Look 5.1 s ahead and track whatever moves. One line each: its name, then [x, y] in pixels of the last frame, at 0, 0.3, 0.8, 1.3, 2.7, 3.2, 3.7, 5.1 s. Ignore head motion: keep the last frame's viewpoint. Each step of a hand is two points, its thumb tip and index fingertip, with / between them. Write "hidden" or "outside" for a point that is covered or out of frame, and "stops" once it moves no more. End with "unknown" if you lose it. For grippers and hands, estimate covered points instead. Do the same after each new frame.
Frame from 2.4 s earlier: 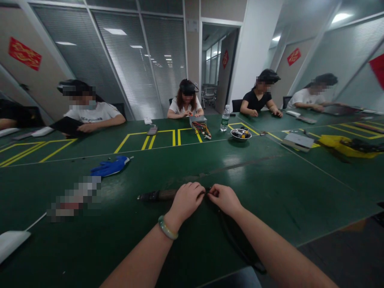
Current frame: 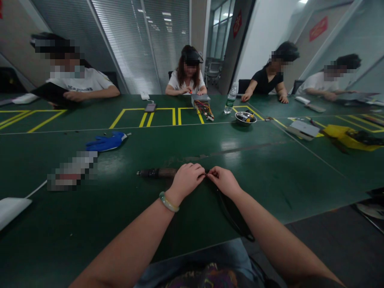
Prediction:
black and brown corded electric screwdriver: [171, 173] [171, 173] [171, 172] [171, 173] [284, 162] [281, 160] [279, 157] [188, 170]
left hand: [204, 176]/[203, 175] [204, 176]/[203, 175] [203, 175]/[204, 175] [203, 176]/[204, 175] [207, 188]/[211, 188] [207, 188]/[210, 187] [207, 189]/[210, 187] [219, 210]/[225, 208]
right hand: [209, 174]/[210, 175] [209, 175]/[209, 176] [209, 173]/[209, 175] [210, 173]/[207, 173] [308, 187]/[310, 192] unknown

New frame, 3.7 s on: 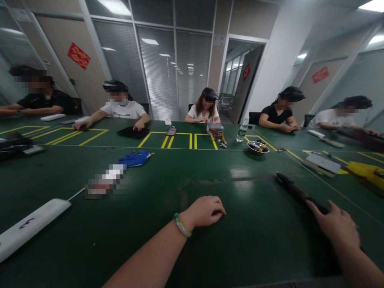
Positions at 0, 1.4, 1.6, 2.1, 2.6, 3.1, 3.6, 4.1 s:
black and brown corded electric screwdriver: [298, 193] [204, 193] [196, 196] [197, 197] [193, 196] [186, 198] stops
left hand: [223, 216]/[226, 216] [236, 243]/[243, 241] [233, 238]/[240, 237] [219, 200]/[222, 192] [220, 208]/[219, 193] [212, 208]/[210, 195] [220, 206]/[220, 202] [221, 205]/[221, 202]
right hand: [311, 203]/[332, 203] [218, 202]/[219, 192] [208, 204]/[208, 194] [232, 209]/[232, 190] [256, 247]/[251, 232] [230, 220]/[235, 218] [226, 210]/[227, 212] [232, 204]/[231, 204]

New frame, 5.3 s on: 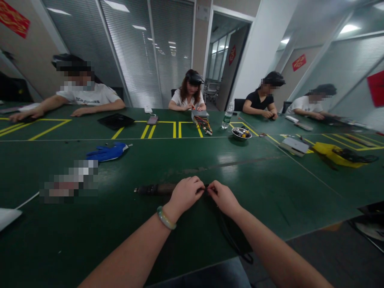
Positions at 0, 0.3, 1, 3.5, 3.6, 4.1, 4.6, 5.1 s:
black and brown corded electric screwdriver: [168, 189] [168, 189] [169, 189] [275, 179] [275, 178] [272, 175] [256, 173] [175, 194]
left hand: [203, 191]/[203, 190] [203, 191]/[203, 190] [203, 192]/[203, 190] [210, 210]/[211, 206] [210, 209]/[211, 206] [209, 209]/[211, 206] [214, 219]/[221, 217] [216, 238]/[222, 237]
right hand: [210, 190]/[208, 190] [210, 189]/[209, 190] [210, 189]/[208, 190] [307, 207]/[310, 202] [310, 203]/[317, 201] [271, 182]/[282, 181] [260, 183]/[268, 177] [187, 202]/[187, 187]

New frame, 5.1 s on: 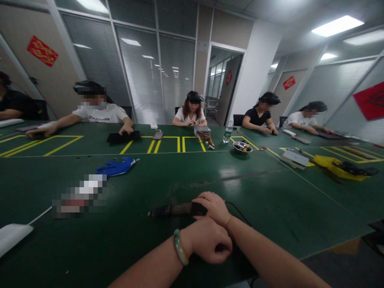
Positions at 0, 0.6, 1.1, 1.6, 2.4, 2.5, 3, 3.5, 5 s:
left hand: [226, 256]/[231, 255] [219, 220]/[221, 217] [212, 213]/[216, 204] [214, 212]/[215, 204] [213, 206]/[213, 201] stops
right hand: [194, 217]/[194, 201] [219, 209]/[212, 191] [248, 248]/[245, 237] [227, 228]/[228, 221] [219, 201]/[220, 201] [221, 200]/[222, 202] [221, 205]/[219, 206] [221, 206]/[220, 208] [219, 203]/[214, 195]

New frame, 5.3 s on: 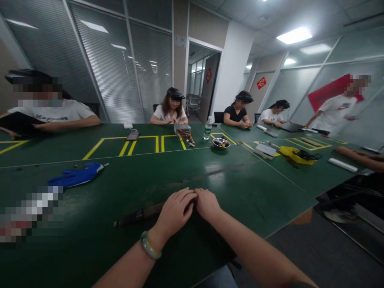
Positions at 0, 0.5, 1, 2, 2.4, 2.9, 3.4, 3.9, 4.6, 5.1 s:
black and brown corded electric screwdriver: [157, 210] [210, 185] [253, 184] [250, 181] [250, 182] [214, 185] [150, 210] [146, 213] [153, 209] [154, 209]
left hand: [191, 206]/[197, 196] [195, 225]/[200, 225] [196, 224]/[200, 222] [196, 224]/[200, 221] [196, 224]/[200, 221] [200, 243]/[208, 241] [202, 250]/[207, 248] [181, 200]/[186, 196] [187, 207]/[190, 202] [189, 207]/[188, 202]
right hand: [197, 198]/[194, 197] [238, 188]/[237, 189] [280, 209]/[281, 210] [253, 190]/[262, 186] [255, 191]/[261, 188] [223, 197]/[227, 187] [165, 216]/[165, 201] [203, 210]/[200, 202] [213, 220]/[208, 221] [190, 204]/[191, 204]

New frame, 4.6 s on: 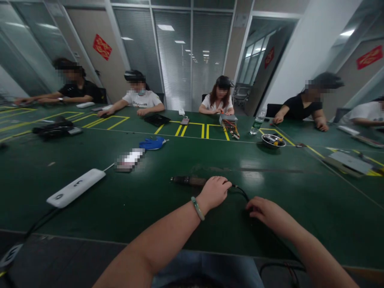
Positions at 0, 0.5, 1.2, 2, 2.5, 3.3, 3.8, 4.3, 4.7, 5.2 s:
left hand: [228, 190]/[231, 188] [230, 192]/[230, 187] [231, 188]/[230, 185] [158, 149]/[148, 147] [199, 164]/[201, 158] [229, 187]/[232, 183] stops
right hand: [253, 212]/[247, 211] [232, 189]/[232, 190] [234, 188]/[234, 189] [234, 188]/[233, 188] [235, 188]/[234, 188] [238, 189]/[236, 189] [237, 188]/[235, 188] [238, 191]/[237, 191] [236, 188]/[235, 189] [234, 188]/[234, 187]

